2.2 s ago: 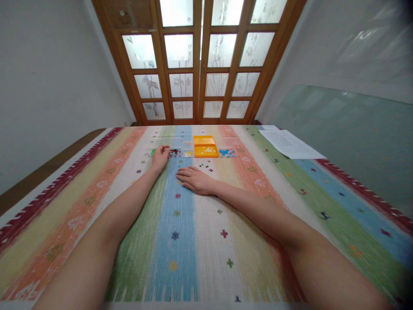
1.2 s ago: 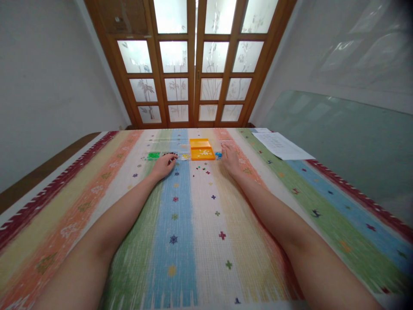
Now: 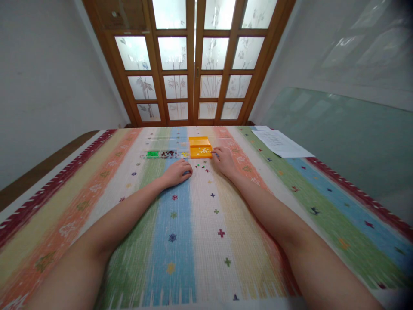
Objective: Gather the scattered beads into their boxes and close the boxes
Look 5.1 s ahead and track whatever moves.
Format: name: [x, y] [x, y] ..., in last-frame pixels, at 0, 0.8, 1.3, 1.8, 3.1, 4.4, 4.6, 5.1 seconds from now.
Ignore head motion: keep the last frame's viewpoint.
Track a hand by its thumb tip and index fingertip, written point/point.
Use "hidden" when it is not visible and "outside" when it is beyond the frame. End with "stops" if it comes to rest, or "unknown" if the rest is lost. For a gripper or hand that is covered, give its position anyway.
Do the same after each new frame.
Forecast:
left hand: [191, 174]/[192, 176] [181, 166]/[183, 166] [174, 156]/[176, 157] [168, 152]/[168, 147] [170, 155]/[170, 153] [151, 152]/[153, 147] [156, 150]/[158, 147] [171, 158]/[176, 157]
right hand: [214, 154]/[210, 154] [196, 166]/[194, 168] [202, 163]/[200, 165] [196, 169]/[194, 169] [199, 166]/[199, 168] [182, 172]/[178, 168] [178, 168]/[176, 168] [207, 153]/[205, 154]

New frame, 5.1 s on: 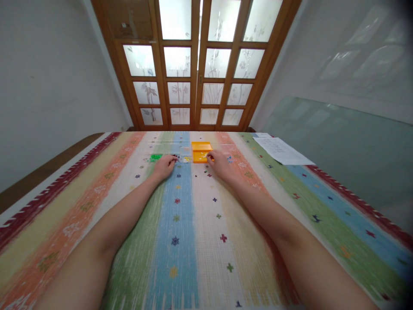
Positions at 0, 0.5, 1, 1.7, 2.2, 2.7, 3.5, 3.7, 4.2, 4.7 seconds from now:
small dark bead: [196, 176] [196, 176] [196, 176] [196, 176] [196, 176] [196, 176] [196, 169] [195, 164] [178, 155] hidden
left hand: [174, 161]/[179, 161] [191, 173]/[194, 172] [205, 175]/[207, 175] [186, 160]/[187, 161] [178, 156]/[177, 155] [154, 153]/[155, 151] [176, 165]/[178, 164] [176, 166]/[178, 165] [172, 167]/[173, 168] [172, 165]/[173, 166]
right hand: [209, 157]/[208, 159] [214, 160]/[213, 161] [213, 160]/[212, 161] [210, 163]/[208, 164] [208, 165]/[207, 167] [198, 175]/[196, 175] [197, 170]/[196, 171] [196, 167]/[195, 167] [179, 156]/[179, 155] [183, 158]/[183, 158]

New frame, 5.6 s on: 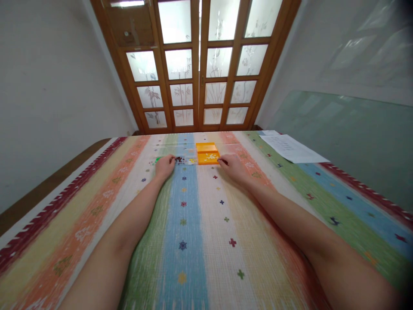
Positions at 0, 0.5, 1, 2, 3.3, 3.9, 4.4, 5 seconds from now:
left hand: [174, 159]/[176, 159] [184, 164]/[185, 163] [184, 165]/[186, 161] [186, 168]/[189, 163] [186, 164]/[186, 165] [186, 164]/[187, 163] [178, 158]/[180, 156] [176, 155]/[177, 145]
right hand: [221, 161]/[218, 163] [230, 153]/[228, 145] [230, 164]/[226, 161] [213, 150]/[216, 148] [213, 158]/[208, 155] [199, 157]/[199, 146] [192, 169]/[189, 163] [194, 163]/[190, 161]

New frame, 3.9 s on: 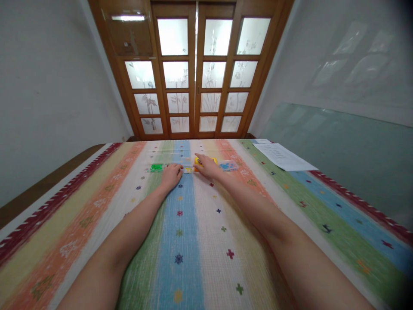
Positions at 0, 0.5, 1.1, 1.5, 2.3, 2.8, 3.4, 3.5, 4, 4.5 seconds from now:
clear box of green beads: [156, 167] [156, 167] [156, 167] [156, 167] [156, 167] [157, 167] [159, 168] [159, 167] [165, 166] [175, 163]
clear box of dark beads: [176, 167] [176, 167] [177, 166] [176, 167] [176, 166] [176, 166] [176, 166] [176, 166] [176, 166] [189, 163]
small clear box of yellow beads: [188, 170] [187, 168] [189, 165] [189, 166] [190, 167] [191, 166] [191, 166] [191, 166] [191, 166] [205, 163]
orange plastic box: [206, 163] [206, 163] [206, 163] [206, 163] [206, 163] [206, 163] [204, 164] [209, 163] [209, 163] [220, 161]
clear box of blue beads: [228, 166] [228, 166] [228, 166] [228, 166] [228, 166] [228, 166] [228, 166] [228, 166] [232, 164] [237, 162]
left hand: [182, 171]/[183, 170] [174, 165]/[176, 164] [172, 163]/[173, 152] [174, 173]/[175, 164] [178, 178]/[177, 166] [158, 167]/[157, 155] [163, 178]/[159, 165] [163, 178]/[158, 165] [175, 176]/[168, 164] [186, 173]/[178, 162]
right hand: [195, 165]/[195, 154] [188, 177]/[185, 170] [189, 171]/[185, 168] [193, 173]/[188, 167] [192, 173]/[187, 167] [191, 173]/[187, 167] [204, 166]/[202, 162] [214, 167]/[212, 164] [222, 172]/[224, 164] [226, 169]/[229, 162]

